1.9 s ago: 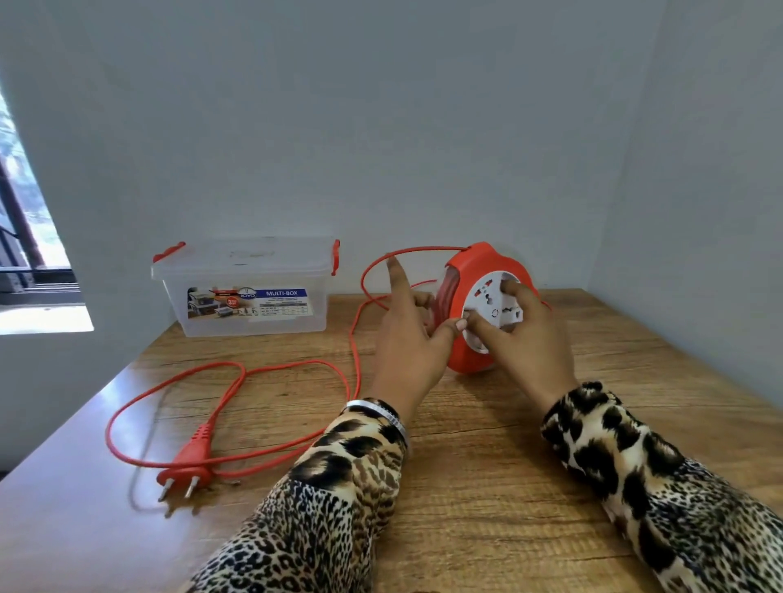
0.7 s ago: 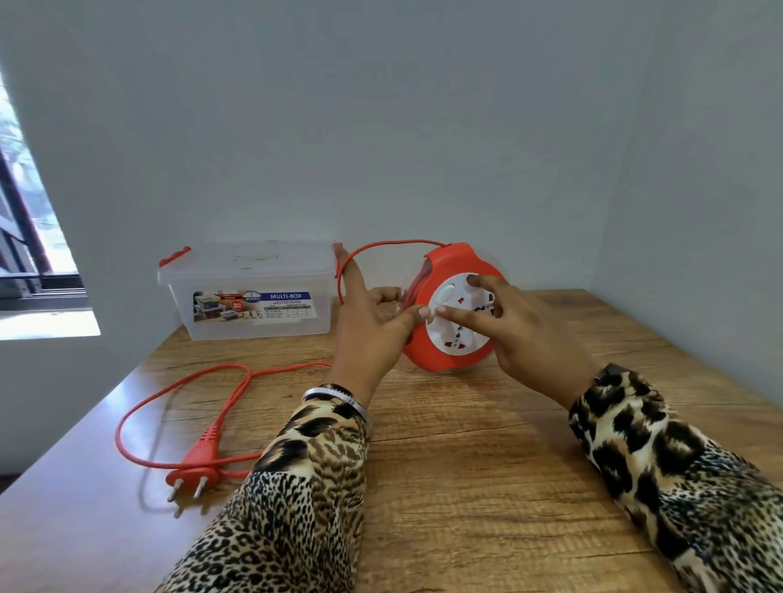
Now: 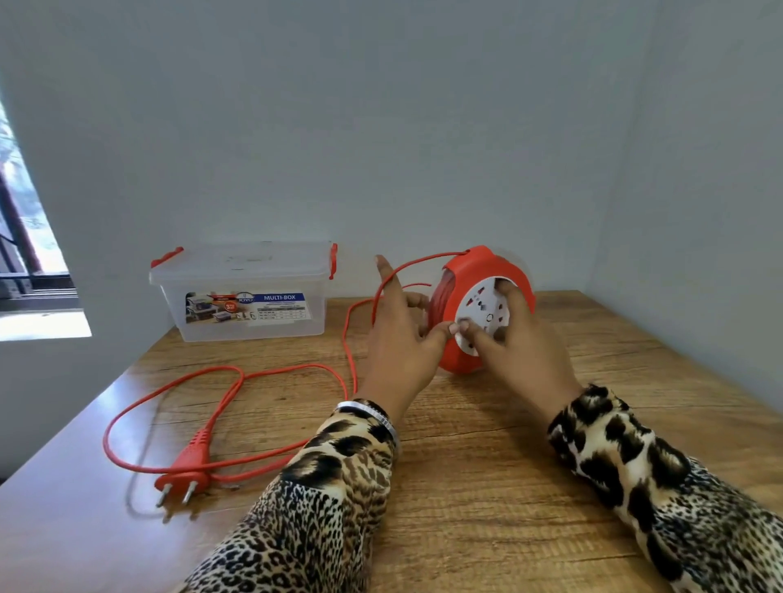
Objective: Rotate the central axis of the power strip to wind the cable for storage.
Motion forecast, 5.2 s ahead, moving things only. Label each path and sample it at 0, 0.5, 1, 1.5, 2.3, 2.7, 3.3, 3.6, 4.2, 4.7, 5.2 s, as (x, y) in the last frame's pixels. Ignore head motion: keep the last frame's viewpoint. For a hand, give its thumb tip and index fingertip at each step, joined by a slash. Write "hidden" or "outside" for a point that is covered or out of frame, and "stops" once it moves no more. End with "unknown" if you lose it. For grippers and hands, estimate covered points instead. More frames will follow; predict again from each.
red and white round power strip reel: (482, 309) (475, 307) (451, 305) (462, 307) (465, 308) (460, 309) (458, 307) (462, 308) (472, 306) (477, 307) (481, 316)
left hand: (456, 320)/(378, 252) (440, 316)/(378, 255) (419, 306)/(361, 249) (436, 310)/(377, 247) (434, 314)/(374, 260) (423, 308)/(368, 258) (423, 310)/(370, 252) (423, 310)/(366, 247) (445, 308)/(386, 242) (457, 315)/(413, 251) (314, 265)/(336, 255)
right hand: (463, 317)/(497, 280) (476, 326)/(461, 328) (484, 341)/(429, 313) (460, 331)/(453, 288) (469, 325)/(467, 320) (482, 347)/(447, 332) (489, 336)/(445, 320) (480, 335)/(443, 318) (454, 309)/(491, 284) (476, 293)/(495, 297) (470, 302)/(495, 290)

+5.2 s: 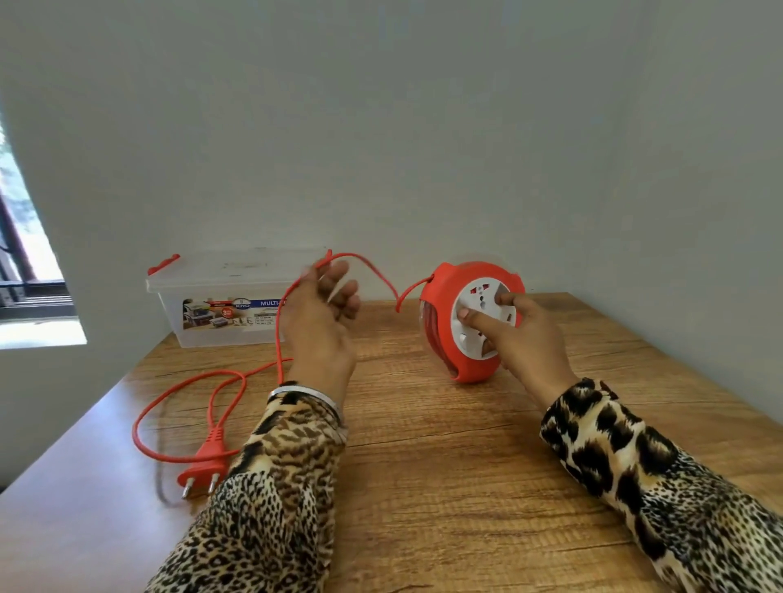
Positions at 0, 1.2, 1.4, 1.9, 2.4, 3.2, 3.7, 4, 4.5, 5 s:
red and white round power strip reel: (473, 319) (446, 314) (457, 316) (459, 316) (474, 313) (476, 316) (472, 313) (443, 317) (455, 315) (476, 313)
left hand: (311, 271)/(332, 262) (427, 322)/(413, 310) (433, 325)/(423, 301) (435, 329)/(383, 274) (458, 343)/(446, 306) (459, 334)/(434, 315) (458, 335)/(439, 315) (412, 313)/(399, 295) (422, 310)/(412, 283) (463, 339)/(437, 309)
right hand: (462, 306)/(487, 294) (485, 327)/(468, 299) (480, 349)/(440, 325) (463, 340)/(447, 296) (463, 311)/(493, 294) (459, 307)/(490, 291) (484, 306)/(479, 318) (474, 331)/(451, 320) (456, 336)/(431, 298) (473, 295)/(484, 296)

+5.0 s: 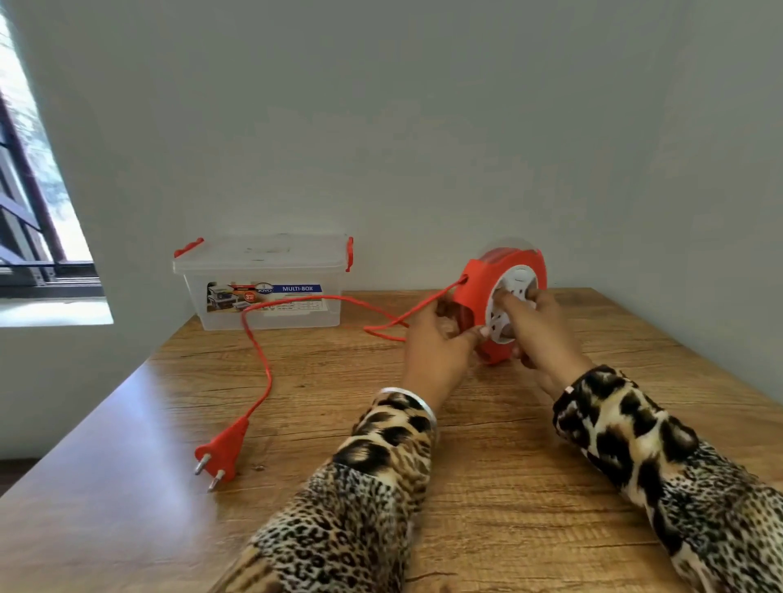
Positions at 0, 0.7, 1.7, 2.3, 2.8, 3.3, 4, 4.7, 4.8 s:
red and white round power strip reel: (502, 303) (460, 302) (488, 303) (473, 305) (469, 306) (472, 307) (483, 302) (444, 304) (441, 305)
left hand: (487, 330)/(461, 298) (430, 293)/(414, 264) (467, 299)/(455, 267) (436, 296)/(419, 271) (438, 283)/(431, 252) (443, 289)/(402, 253) (466, 295)/(419, 243) (408, 291)/(393, 265) (406, 287)/(392, 263)
right hand: (499, 285)/(509, 287) (486, 326)/(478, 294) (470, 318)/(494, 275) (501, 303)/(508, 298) (496, 337)/(450, 317) (465, 328)/(468, 277) (473, 283)/(497, 289) (455, 312)/(465, 295) (460, 317)/(440, 294)

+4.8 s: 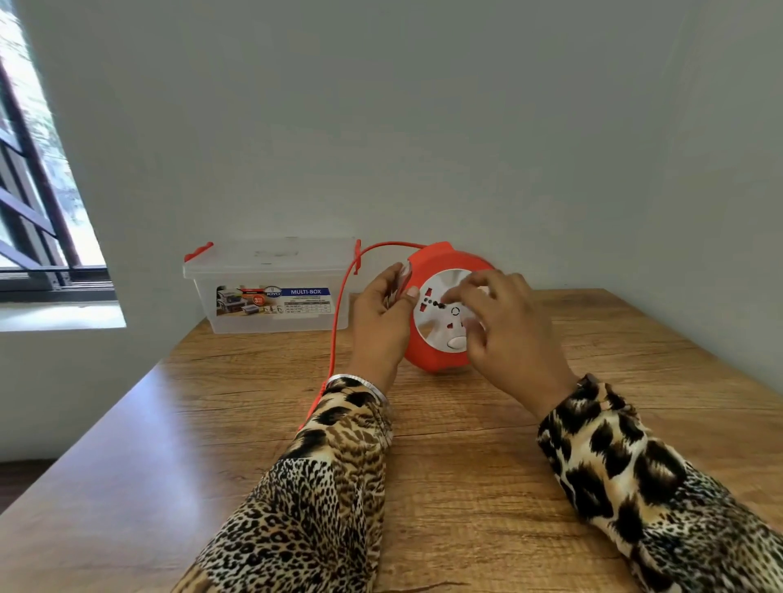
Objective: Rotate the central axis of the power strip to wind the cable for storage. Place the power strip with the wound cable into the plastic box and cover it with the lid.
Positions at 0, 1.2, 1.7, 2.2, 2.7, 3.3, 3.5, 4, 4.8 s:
red and white round power strip reel: (450, 308) (475, 308) (476, 304) (489, 308) (493, 305) (507, 308) (483, 309) (467, 325) (493, 309)
left hand: (414, 290)/(400, 266) (451, 278)/(450, 249) (454, 287)/(438, 260) (464, 310)/(444, 291) (476, 304)/(445, 278) (490, 311)/(464, 285) (457, 312)/(447, 314) (442, 313)/(438, 334) (372, 291)/(368, 286)
right hand: (469, 321)/(449, 297) (475, 335)/(456, 285) (466, 319)/(477, 274) (471, 315)/(496, 274) (479, 302)/(512, 282) (507, 294)/(499, 307) (484, 300)/(501, 295) (446, 335)/(452, 326) (419, 286)/(418, 286)

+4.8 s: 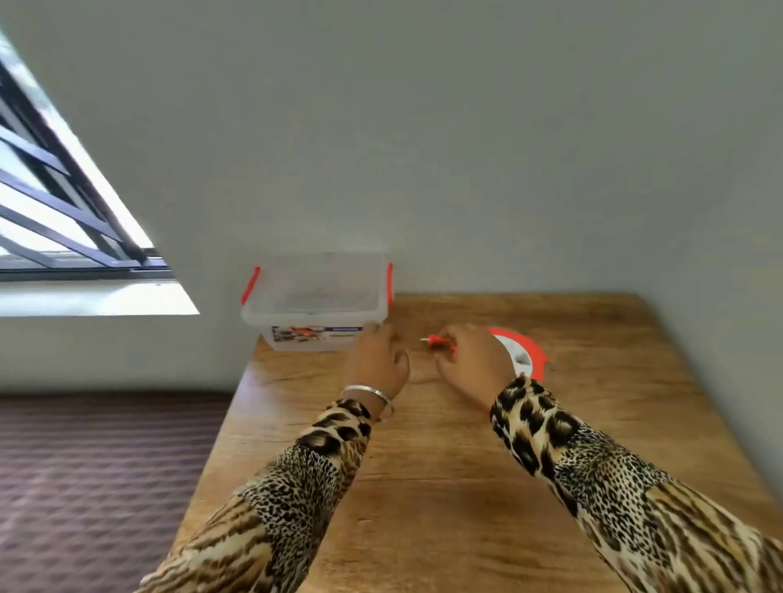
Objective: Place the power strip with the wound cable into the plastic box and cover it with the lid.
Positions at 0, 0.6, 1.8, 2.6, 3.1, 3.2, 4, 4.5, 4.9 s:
red and white round power strip reel: (509, 355) (492, 368) (492, 368) (492, 368) (492, 368) (492, 368) (502, 362) (503, 369) (556, 326)
clear plastic box with red latches: (321, 318) (318, 343) (338, 404) (353, 386) (351, 370) stops
clear plastic lid: (319, 286) (313, 321) (339, 380) (336, 360) (508, 258) (577, 283) (627, 368) (637, 371) (637, 371)
left hand: (401, 351)/(397, 340) (347, 333)/(332, 337) (230, 372)/(243, 378) (212, 343)/(224, 353) (377, 271)/(379, 263) (446, 290)/(447, 279) (523, 395)/(496, 353) (518, 379)/(461, 351) (488, 295)/(471, 314)
right hand: (442, 355)/(442, 343) (359, 319)/(374, 325) (377, 328)/(397, 318) (346, 292)/(347, 281) (613, 236)/(612, 209) (633, 274)/(631, 246) (597, 394)/(589, 378) (528, 376)/(537, 361) (581, 315)/(605, 294)

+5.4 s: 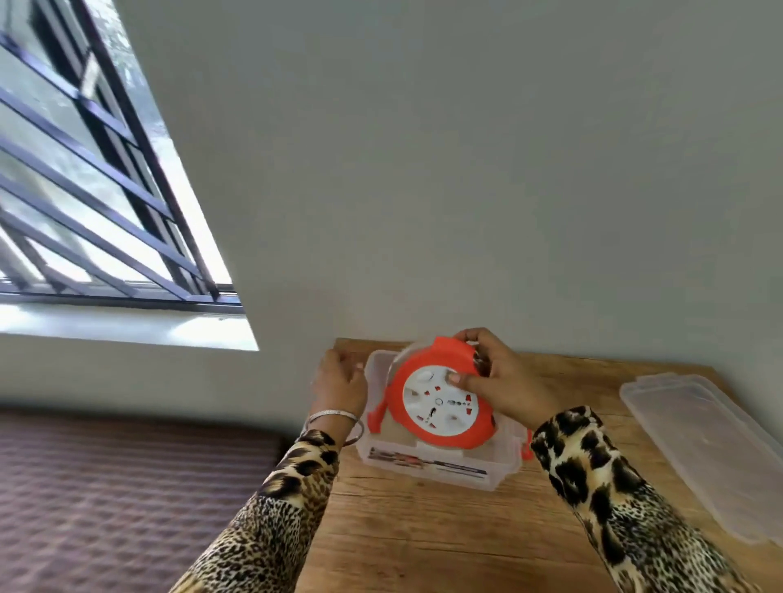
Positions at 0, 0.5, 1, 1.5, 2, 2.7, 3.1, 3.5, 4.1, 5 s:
red and white round power strip reel: (439, 397) (425, 419) stops
clear plastic lid: (710, 450) (710, 450) (710, 450) (717, 450) (687, 420) (456, 378) (424, 406) (431, 414) stops
left hand: (356, 365)/(348, 359) (356, 397)/(352, 368) (396, 387)/(370, 347) (596, 441)/(598, 402) (636, 448)/(620, 405) (388, 324)/(379, 355) (356, 371)/(340, 389) (355, 379)/(344, 389) (361, 384)/(359, 353) (355, 380)/(340, 376)
right hand: (447, 376)/(453, 342) (435, 394)/(441, 362) (465, 388)/(465, 377) (665, 456)/(677, 439) (714, 448)/(707, 438) (533, 349)/(546, 331) (494, 401)/(506, 403) (493, 416)/(501, 381) (486, 396)/(497, 379) (498, 399)/(516, 394)

